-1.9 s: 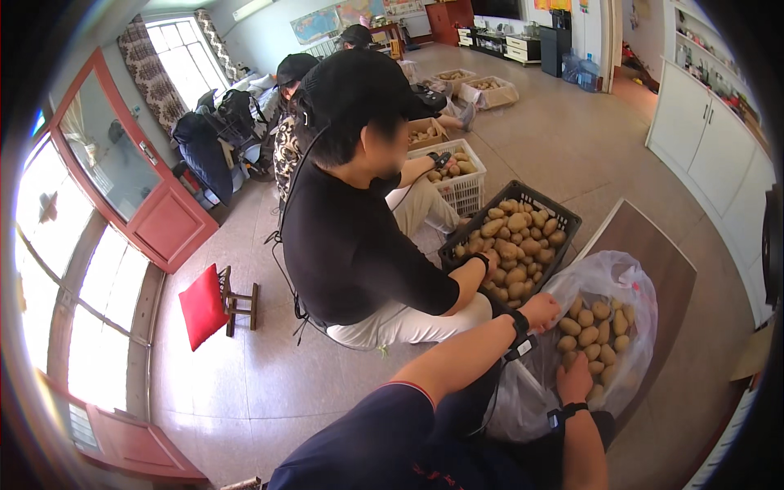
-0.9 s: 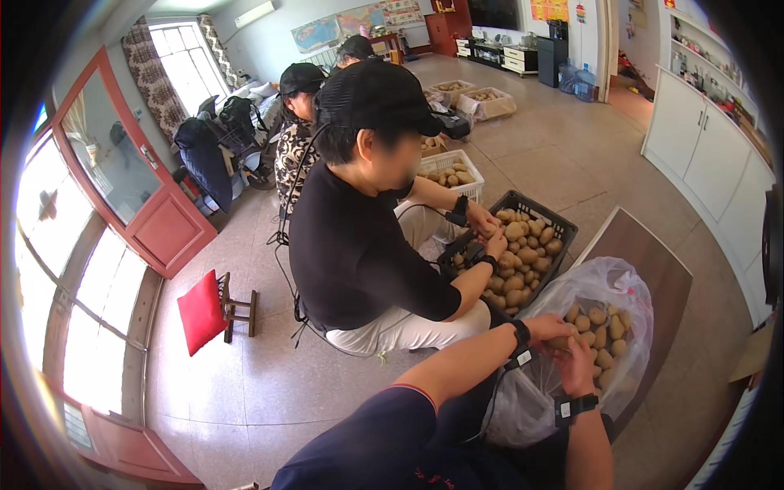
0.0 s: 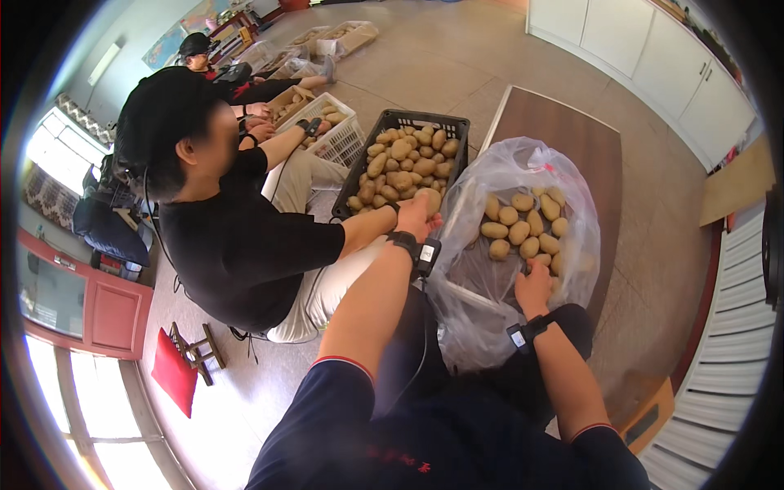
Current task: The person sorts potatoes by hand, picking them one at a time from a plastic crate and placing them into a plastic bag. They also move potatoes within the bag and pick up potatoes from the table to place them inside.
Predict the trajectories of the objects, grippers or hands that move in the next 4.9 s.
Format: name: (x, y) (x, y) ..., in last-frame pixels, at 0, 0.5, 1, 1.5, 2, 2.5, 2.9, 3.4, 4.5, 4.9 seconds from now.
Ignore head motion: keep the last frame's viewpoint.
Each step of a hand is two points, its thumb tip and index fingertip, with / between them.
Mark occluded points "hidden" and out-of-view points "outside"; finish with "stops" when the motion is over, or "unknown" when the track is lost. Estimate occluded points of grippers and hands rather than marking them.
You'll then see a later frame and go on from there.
oval yellow-brown potato: hidden hidden hidden hidden (507, 267) (482, 254) (465, 225) (425, 204) (412, 212) (413, 215)
oval yellow-brown potato: hidden hidden hidden hidden hidden hidden (499, 249) (528, 248) (515, 256) (513, 260)
left hand: (424, 190)/(429, 195) (409, 191)/(411, 190) (429, 193)/(429, 192) (448, 204)/(449, 205) (479, 221)/(477, 223) (493, 230)/(492, 238) (470, 203)/(471, 215) (417, 188)/(427, 194) (408, 208)/(409, 197) (409, 208)/(409, 199)
right hand: (522, 272)/(531, 259) (517, 274)/(523, 258) (520, 278)/(524, 262) (516, 286)/(522, 274) (502, 264)/(504, 255) (496, 241)/(489, 245) (504, 248)/(503, 247) (522, 261)/(536, 245) (512, 268)/(519, 250) (511, 271)/(512, 251)

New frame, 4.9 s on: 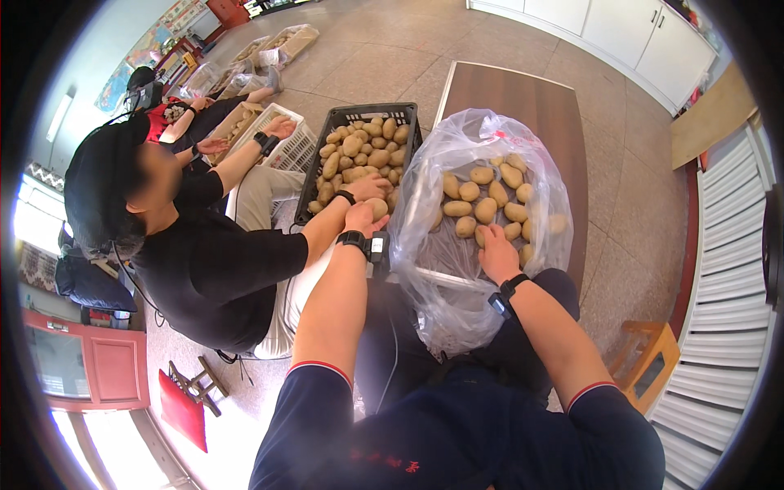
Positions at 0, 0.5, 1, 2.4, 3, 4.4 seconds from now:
oval yellow-brown potato: (484, 235) (483, 235) (480, 246) (452, 223) (419, 201) hidden
left hand: (370, 203)/(369, 194) (366, 201)/(366, 193) (382, 191)/(384, 191) (452, 212)/(453, 216) (415, 188)/(419, 188) (370, 187)/(365, 182)
right hand: (484, 247)/(481, 227) (484, 247)/(481, 228) (483, 256)/(478, 236) (462, 209)/(453, 228) (494, 222)/(501, 210) (498, 245)/(500, 233)

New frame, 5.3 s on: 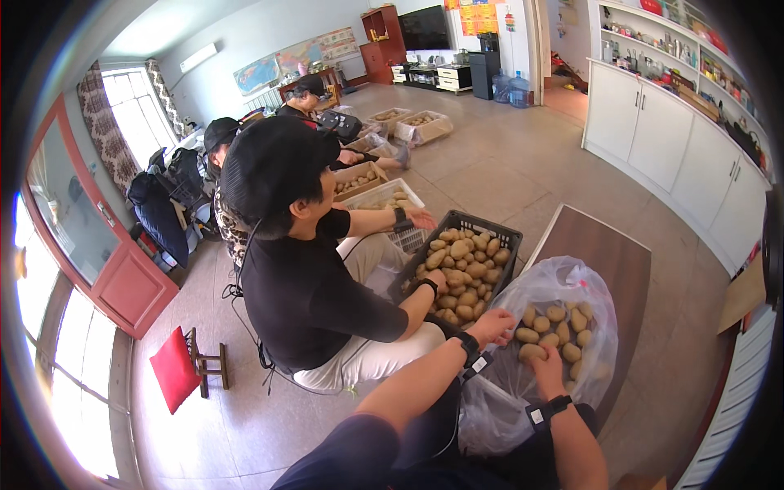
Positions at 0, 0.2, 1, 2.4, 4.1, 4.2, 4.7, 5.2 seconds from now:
oval yellow-brown potato: (533, 354) (531, 342) (494, 303) (479, 302) hidden hidden hidden hidden
left hand: (516, 316)/(515, 316) (530, 325)/(527, 330) (493, 296)/(493, 293) (473, 295)/(476, 289) (481, 293)/(484, 289) (489, 293)/(492, 290) (489, 298)/(490, 295) (510, 308)/(511, 306)
right hand: (534, 355)/(538, 344) (530, 343)/(534, 334) (556, 369)/(571, 363) (550, 382)/(561, 367) (552, 388)/(562, 368) (556, 390)/(566, 370) (548, 384)/(554, 366) (547, 366)/(557, 358)

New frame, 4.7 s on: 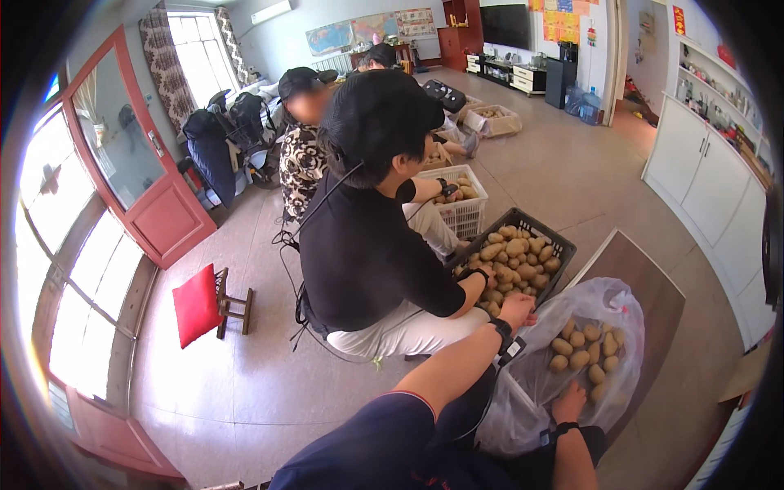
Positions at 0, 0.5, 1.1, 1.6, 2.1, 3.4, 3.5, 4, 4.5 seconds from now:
oval yellow-brown potato: hidden (571, 386) (558, 354) (549, 337) (518, 305) (512, 295) (516, 293) hidden hidden
left hand: (533, 299)/(534, 296) (551, 312)/(551, 312) (566, 331)/(560, 335) (563, 324)/(559, 328) (524, 288)/(524, 290) (516, 289)/(511, 282) (516, 289)/(512, 285) (654, 423)/(657, 424) unknown
right hand: (564, 397)/(573, 380) (568, 379)/(578, 374) (569, 350)/(559, 354) (575, 355)/(577, 350) (587, 371)/(603, 358) (577, 382)/(591, 371) stops

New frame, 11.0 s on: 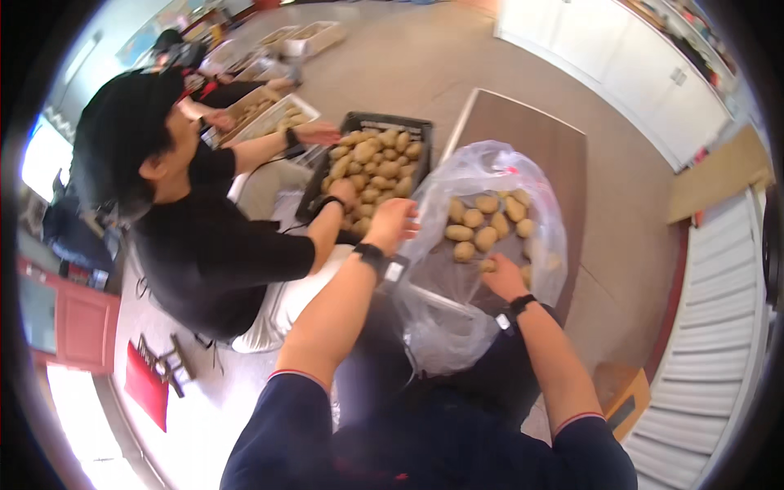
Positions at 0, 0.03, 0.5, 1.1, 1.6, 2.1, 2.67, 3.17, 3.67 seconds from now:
oval yellow-brown potato: (488, 266) (485, 263) (463, 249) (429, 234) (387, 208) (378, 211) (371, 209) hidden hidden
oval yellow-brown potato: (551, 262) (551, 262) (551, 262) (551, 262) (551, 262) (542, 254) (532, 245) (504, 254) (513, 253)
left hand: (411, 198)/(415, 201) (412, 200)/(416, 203) (437, 217)/(439, 225) (428, 217)/(433, 219) (376, 195)/(385, 197) (369, 201)/(374, 199) (361, 202)/(365, 198) (380, 207)/(379, 197) (406, 212)/(405, 210)
right hand: (481, 270)/(487, 256) (484, 269)/(489, 255) (456, 247)/(457, 248) (443, 236)/(441, 235) (511, 250)/(519, 240) (524, 246)/(539, 241) (526, 250)/(541, 242) (508, 263)/(516, 248) (512, 276)/(534, 250)

